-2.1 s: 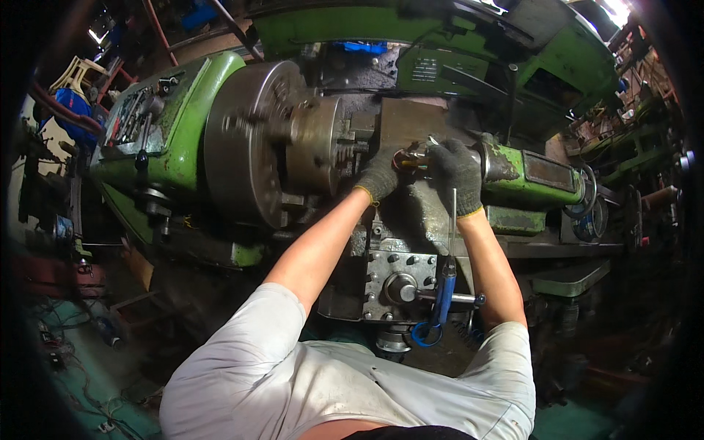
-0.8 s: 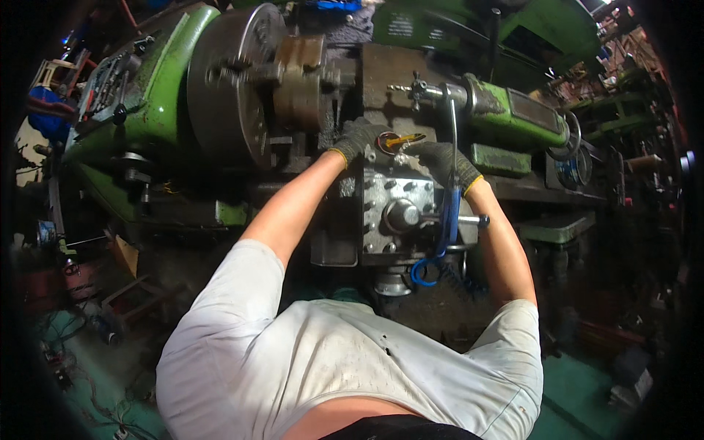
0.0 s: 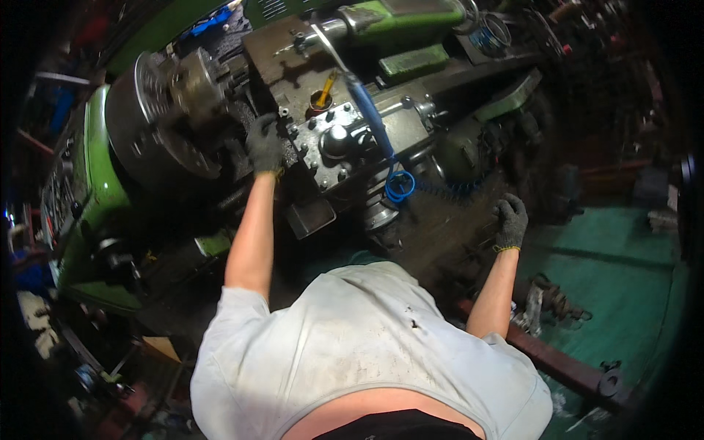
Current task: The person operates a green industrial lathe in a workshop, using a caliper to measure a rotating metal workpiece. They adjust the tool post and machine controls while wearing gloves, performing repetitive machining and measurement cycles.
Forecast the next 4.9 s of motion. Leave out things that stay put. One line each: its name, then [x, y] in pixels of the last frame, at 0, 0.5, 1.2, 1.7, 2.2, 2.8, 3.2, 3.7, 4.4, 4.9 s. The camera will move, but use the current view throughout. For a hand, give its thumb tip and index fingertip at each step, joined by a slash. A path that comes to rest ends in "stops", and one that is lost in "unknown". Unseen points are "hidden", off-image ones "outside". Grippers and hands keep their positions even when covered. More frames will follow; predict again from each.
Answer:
metal tailstock handwheel: [468, 13] [468, 13] [468, 13] [468, 13] [460, 15] [449, 16] [449, 16] [456, 8] [465, 9] [456, 16]
left hand: [278, 122]/[275, 117] [302, 144]/[285, 138] [285, 153]/[275, 155] [268, 166]/[261, 166] [252, 202]/[242, 195] [260, 193]/[249, 190] [272, 177]/[261, 175] [268, 171]/[256, 169] [298, 150]/[283, 152] [282, 178]/[269, 178]
right hand: [503, 200]/[507, 193] [483, 176]/[484, 172] [469, 114]/[469, 109] [438, 18]/[437, 17] [444, 2]/outside [479, 13]/[470, 20] [501, 61]/[497, 65] outside [465, 19]/[466, 13] [442, 1]/outside

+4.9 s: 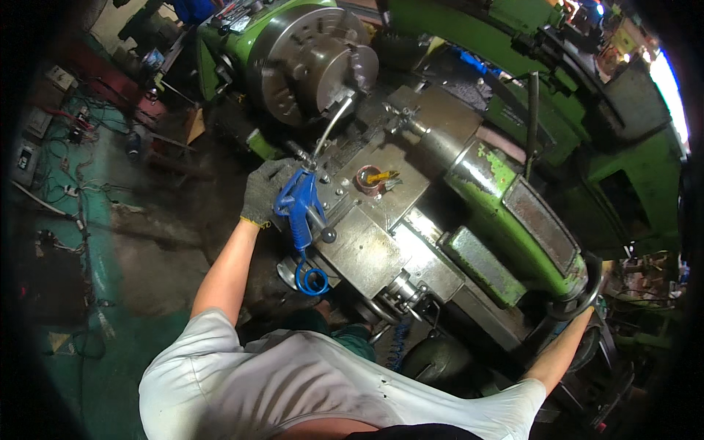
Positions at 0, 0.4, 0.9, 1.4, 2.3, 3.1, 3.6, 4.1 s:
metal tailstock handwheel: [580, 288] [578, 289] [583, 289] [594, 292] [601, 293] [591, 284] stops
left hand: [289, 172]/[290, 163] [291, 177]/[292, 167] [299, 176]/[297, 166] [307, 182]/[305, 171] stops
right hand: [590, 262]/[597, 250] [587, 329]/[595, 321] [580, 303]/[590, 303] [603, 290]/[603, 284] [598, 296]/[609, 287] [595, 296]/[600, 292] [597, 294]/[605, 286] [598, 285]/[601, 278]

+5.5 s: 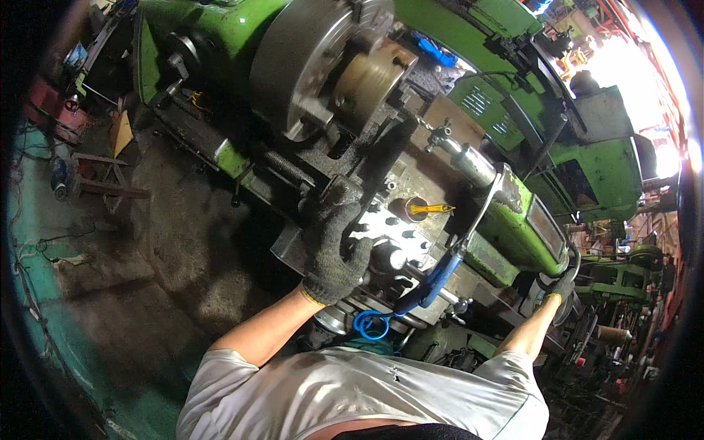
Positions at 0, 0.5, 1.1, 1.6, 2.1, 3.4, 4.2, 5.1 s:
left hand: [365, 237]/[354, 208] [365, 231]/[355, 197] [258, 258]/[248, 248] [246, 306]/[239, 300] [251, 309]/[246, 303] [249, 306]/[249, 302] [255, 303]/[257, 299] [263, 298]/[261, 295]
right hand: [568, 259]/[567, 260] [560, 267]/[564, 271] [472, 258]/[477, 243] [449, 248]/[456, 239] [453, 254]/[454, 243] [453, 251]/[454, 241] [447, 242]/[449, 235] [446, 245]/[449, 238]

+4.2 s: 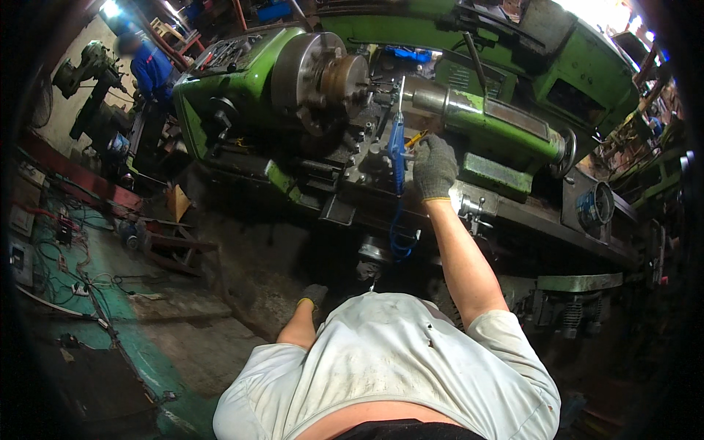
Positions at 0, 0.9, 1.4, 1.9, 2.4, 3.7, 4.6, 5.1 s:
blue air blow gun: [397, 146] [397, 146] [397, 146] [397, 146] [397, 146] [487, 161] [395, 107] [390, 110]
left hand: [324, 293]/[325, 292] [330, 287]/[329, 288] [331, 291]/[330, 291] [329, 285]/[327, 286] [316, 239]/[315, 241] [318, 220]/[308, 216] [403, 165]/[395, 151] [404, 165]/[396, 146]
right hand: [421, 144]/[423, 141] [421, 146]/[423, 142] [424, 147]/[423, 144] [430, 151]/[428, 146] [439, 156]/[438, 152] [511, 163]/[504, 152] [391, 114]/[395, 104] [389, 114]/[395, 109]

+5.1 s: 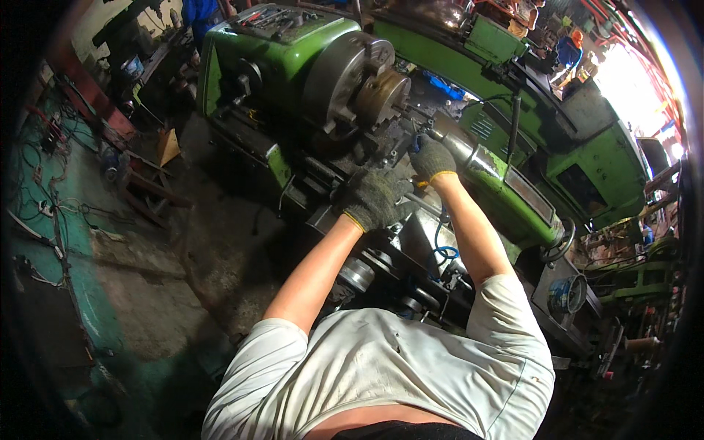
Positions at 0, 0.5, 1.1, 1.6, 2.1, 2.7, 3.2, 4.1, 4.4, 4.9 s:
blue air blow gun: [416, 143] [416, 145] [417, 146] [416, 147] [415, 149] [417, 150] [415, 142] [415, 143] [414, 140] [452, 132]
right hand: [412, 146]/[420, 143] [415, 145]/[422, 144] [413, 147]/[422, 145] [412, 149]/[421, 146] [411, 153]/[420, 144] [413, 156]/[421, 149] [411, 145]/[418, 141] [411, 145]/[419, 143] [409, 147]/[416, 140] [439, 119]/[432, 109]

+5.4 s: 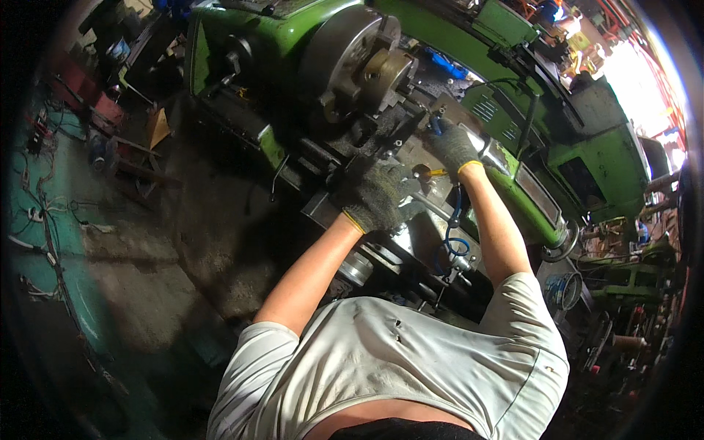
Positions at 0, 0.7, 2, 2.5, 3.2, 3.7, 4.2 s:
blue air blow gun: [436, 126] [426, 126] [425, 124] [439, 131] [433, 191] stops
left hand: [420, 206]/[418, 186] [416, 202]/[415, 186] [416, 201]/[415, 185] [415, 201]/[414, 185] [318, 195]/[314, 183] [271, 265]/[269, 261] [278, 265]/[274, 265]
right hand: [426, 130]/[437, 129] [422, 131]/[427, 126] [419, 129]/[425, 127] [433, 136]/[441, 132] [492, 192]/[500, 182] [430, 171]/[435, 170] [456, 186]/[451, 174]

